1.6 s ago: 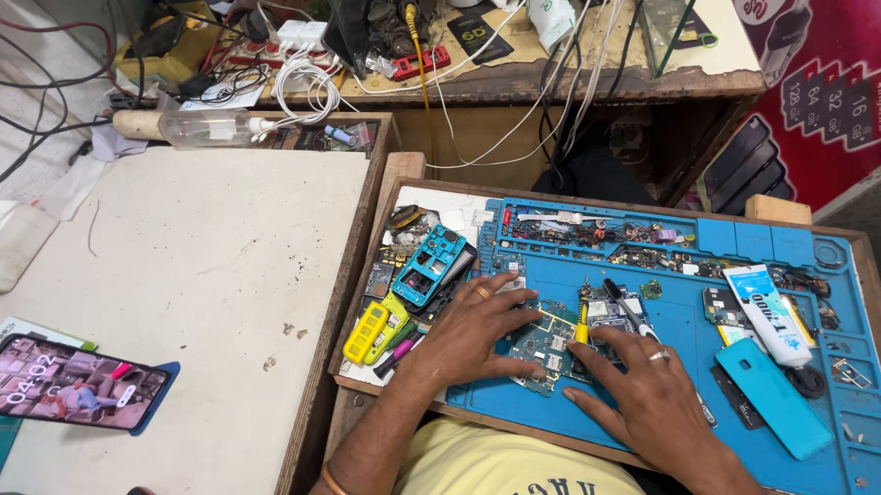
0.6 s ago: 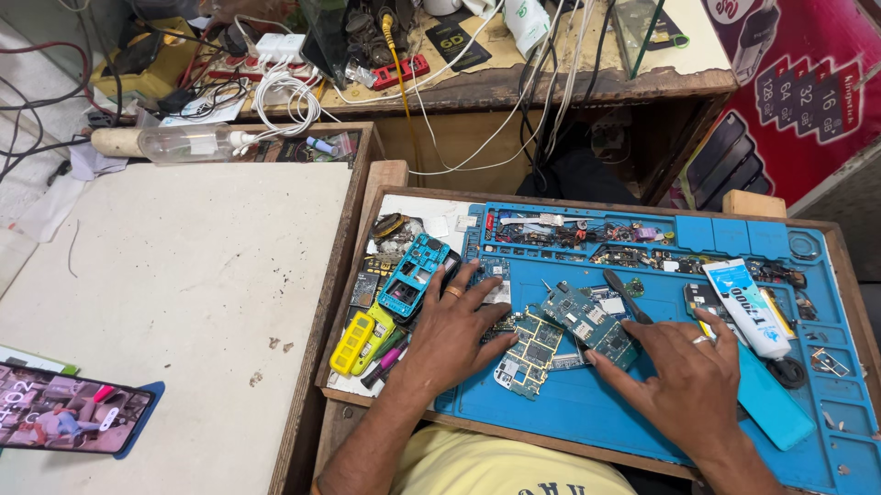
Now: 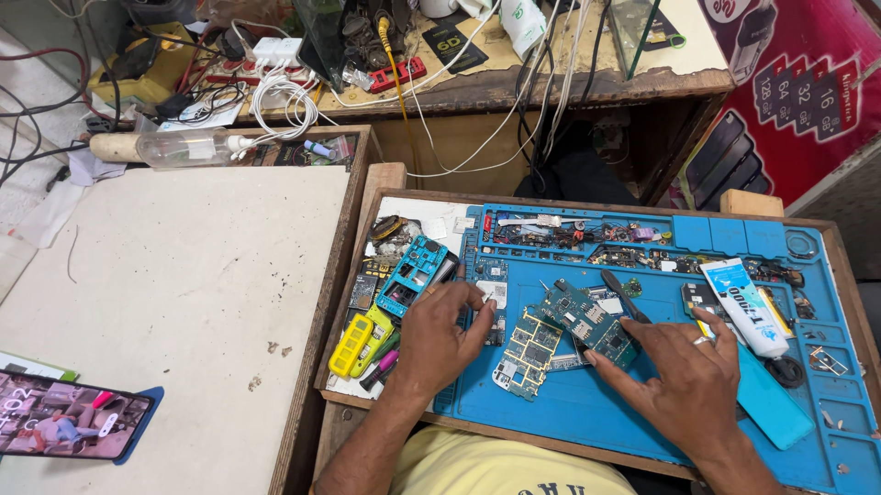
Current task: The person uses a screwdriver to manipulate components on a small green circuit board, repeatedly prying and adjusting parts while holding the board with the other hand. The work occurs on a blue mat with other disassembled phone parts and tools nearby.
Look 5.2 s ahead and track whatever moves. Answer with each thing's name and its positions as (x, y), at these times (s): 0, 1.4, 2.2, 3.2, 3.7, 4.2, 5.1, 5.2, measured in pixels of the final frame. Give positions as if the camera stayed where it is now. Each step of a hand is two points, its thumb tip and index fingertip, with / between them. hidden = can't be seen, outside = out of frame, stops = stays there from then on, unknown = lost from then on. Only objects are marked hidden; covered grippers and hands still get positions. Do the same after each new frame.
green phone circuit board: (589, 325) (595, 316) (602, 316) (623, 281) (617, 278) (617, 287) (545, 337) (545, 338)
circuit board with gold shield frames: (527, 353) (522, 341) (508, 307) (508, 305) (514, 293) (504, 290) stops
small yellow screwdriver: hidden hidden hidden (554, 384) (547, 324) (520, 374) stops
left hand: (489, 306)/(476, 310) (547, 396)/(525, 328) (538, 360)/(523, 342) (561, 399)/(540, 373) (564, 393)/(533, 368) (559, 362)/(541, 332) (524, 330)/(525, 327) (526, 331)/(525, 329)
right hand: (596, 360)/(629, 331) (598, 352)/(629, 312) (602, 348)/(623, 307) (615, 346)/(626, 294) (594, 357)/(616, 291) (610, 355)/(622, 296) (569, 405)/(557, 376) (568, 405)/(556, 376)

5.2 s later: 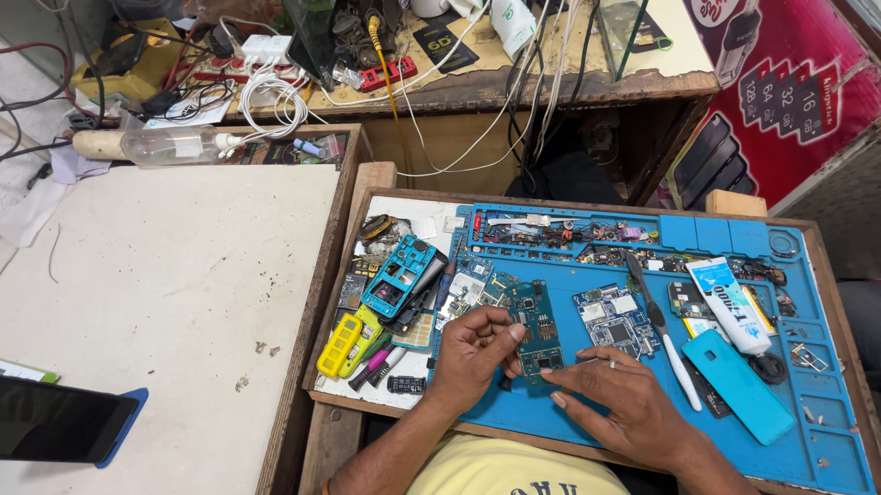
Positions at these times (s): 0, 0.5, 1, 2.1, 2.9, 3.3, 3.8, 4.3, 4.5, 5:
green phone circuit board: (537, 337) (520, 338) (514, 330) (513, 337) (519, 335) (521, 338) (523, 338) (529, 344) (503, 311) (512, 316)
grey and white toothbrush: (663, 334) (652, 309) (654, 312) (563, 336) (560, 339) (562, 330) (564, 323) (574, 309) (597, 307) (564, 330)
left hand: (517, 330)/(517, 328) (512, 327)/(507, 330) (509, 323)/(506, 288) (513, 328)/(512, 292) (522, 341)/(508, 287) (522, 343)/(513, 292) (521, 345)/(511, 290) (529, 352)/(525, 301) (495, 316)/(480, 267) (489, 307)/(498, 266)
right hand: (559, 403)/(547, 375) (649, 326)/(661, 311) (650, 326)/(665, 313) (590, 371)/(570, 333) (591, 372)/(564, 338) (583, 367)/(563, 328) (582, 358)/(567, 322) (592, 341)/(577, 305) (610, 335)/(603, 300) (586, 364)/(568, 325)

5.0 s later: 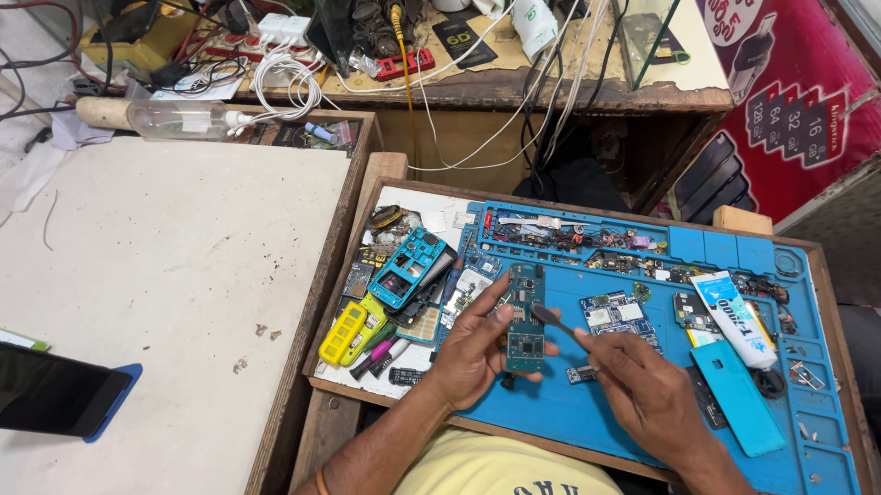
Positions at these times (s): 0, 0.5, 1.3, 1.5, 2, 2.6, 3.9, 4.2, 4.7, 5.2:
green phone circuit board: (524, 318) (508, 300) (501, 296) (500, 298) (495, 302) (529, 351) (518, 317) (530, 324) (522, 328) (523, 329)
grey and white toothbrush: (577, 336) (555, 356) (555, 342) (559, 334) (585, 332) (583, 327) (585, 340) (576, 339) (576, 339) (577, 327)
left hand: (503, 308)/(513, 267) (490, 300)/(511, 279) (493, 306)/(504, 273) (492, 309)/(503, 277) (477, 288)/(499, 276) (532, 335)/(554, 329) (544, 345)/(522, 278) (546, 353)/(536, 294) (536, 338)/(530, 290) (532, 341)/(525, 293)
right hand: (595, 370)/(580, 330) (571, 387)/(556, 350) (572, 379)/(558, 337) (574, 372)/(563, 333) (599, 363)/(587, 323) (600, 361)/(588, 323) (602, 371)/(590, 332) (595, 376)/(576, 336) (597, 375)/(579, 338) (590, 365)/(578, 322)

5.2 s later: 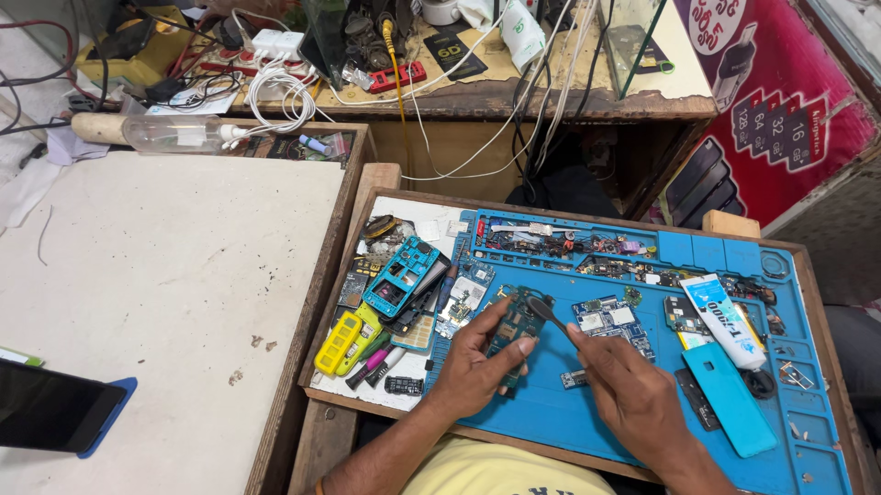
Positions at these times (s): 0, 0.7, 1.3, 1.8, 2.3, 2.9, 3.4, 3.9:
green phone circuit board: (516, 334) (528, 341) (526, 348) (502, 314) (527, 335) (525, 335) (512, 321) (515, 323)
grey and white toothbrush: (570, 331) (564, 337) (571, 336) (568, 339) (557, 341) (565, 334) (569, 344) (606, 333)
left hand: (526, 346)/(518, 299) (535, 355)/(537, 312) (539, 359)/(541, 312) (506, 320)/(503, 280) (529, 348)/(535, 326) (526, 346)/(532, 314) (510, 325)/(518, 298) (510, 332)/(520, 300)
right hand: (583, 370)/(571, 327) (582, 374)/(568, 334) (588, 375)/(577, 331) (586, 373)/(573, 339) (576, 376)/(559, 338) (577, 367)/(567, 329) (580, 371)/(573, 335) (609, 357)/(611, 314)

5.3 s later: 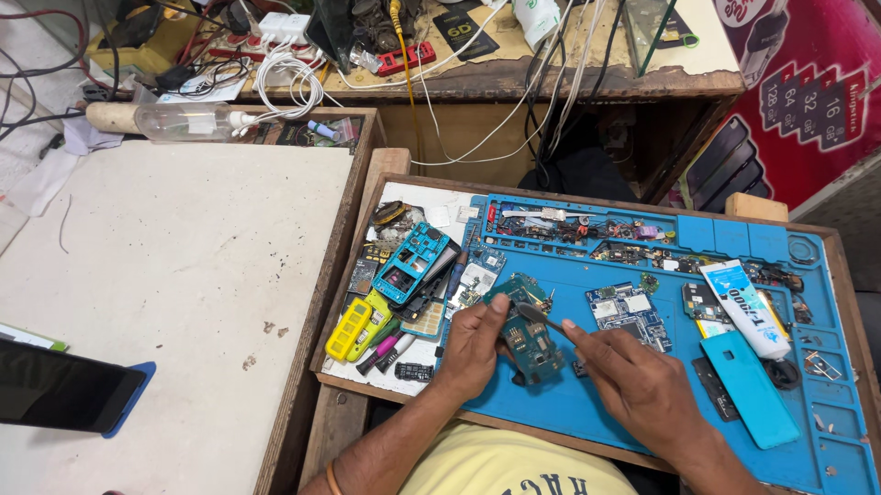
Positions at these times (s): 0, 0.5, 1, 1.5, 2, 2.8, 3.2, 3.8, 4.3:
green phone circuit board: (524, 333) (538, 347) (568, 389) (543, 341) (559, 345) (560, 334) (554, 338) stops
grey and white toothbrush: (567, 331) (588, 311) (623, 320) (622, 354) (611, 326) (613, 329) (606, 335) stops
left hand: (498, 303)/(526, 326) (524, 320)/(540, 341) (570, 388)/(575, 376) (519, 342)/(544, 335) (541, 345)/(561, 333) (556, 360)/(544, 295) (555, 357)/(546, 314) (561, 361)/(547, 326) (563, 365)/(549, 327)
right hand: (584, 365)/(567, 324) (600, 342)/(591, 304) (597, 353)/(602, 302) (593, 371)/(597, 324) (580, 369)/(586, 315) (585, 362)/(592, 311) (578, 371)/(585, 315) (577, 372)/(581, 318) (576, 372)/(580, 323)

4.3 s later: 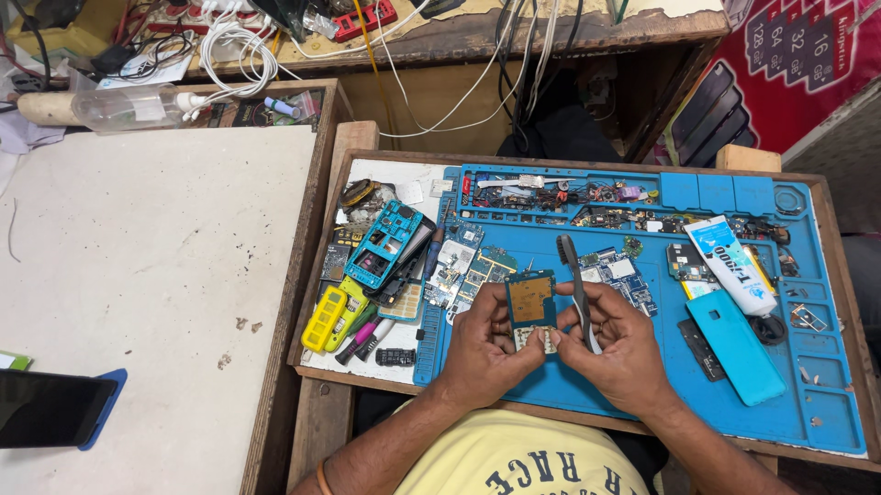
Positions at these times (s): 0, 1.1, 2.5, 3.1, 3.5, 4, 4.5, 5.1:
green phone circuit board: (533, 313) (537, 299) (539, 283) (574, 314) (540, 318) (527, 295) (488, 283) (507, 297)
grey and white toothbrush: (581, 298) (581, 324) (577, 270) (639, 257) (616, 293) (607, 281) (583, 292) (553, 295)
left hand: (541, 334)/(526, 296) (537, 323)/(543, 290) (517, 301)/(521, 285) (526, 318)/(535, 303) (519, 310)/(513, 269) (513, 313)/(516, 274) (462, 263)/(502, 269) (486, 278)/(523, 292)
right hand: (555, 339)/(558, 289) (548, 334)/(552, 301) (593, 307)/(579, 265) (642, 280)/(634, 239) (591, 321)/(586, 297) (567, 320)/(573, 306) (588, 301)/(562, 282) (579, 331)/(553, 290)

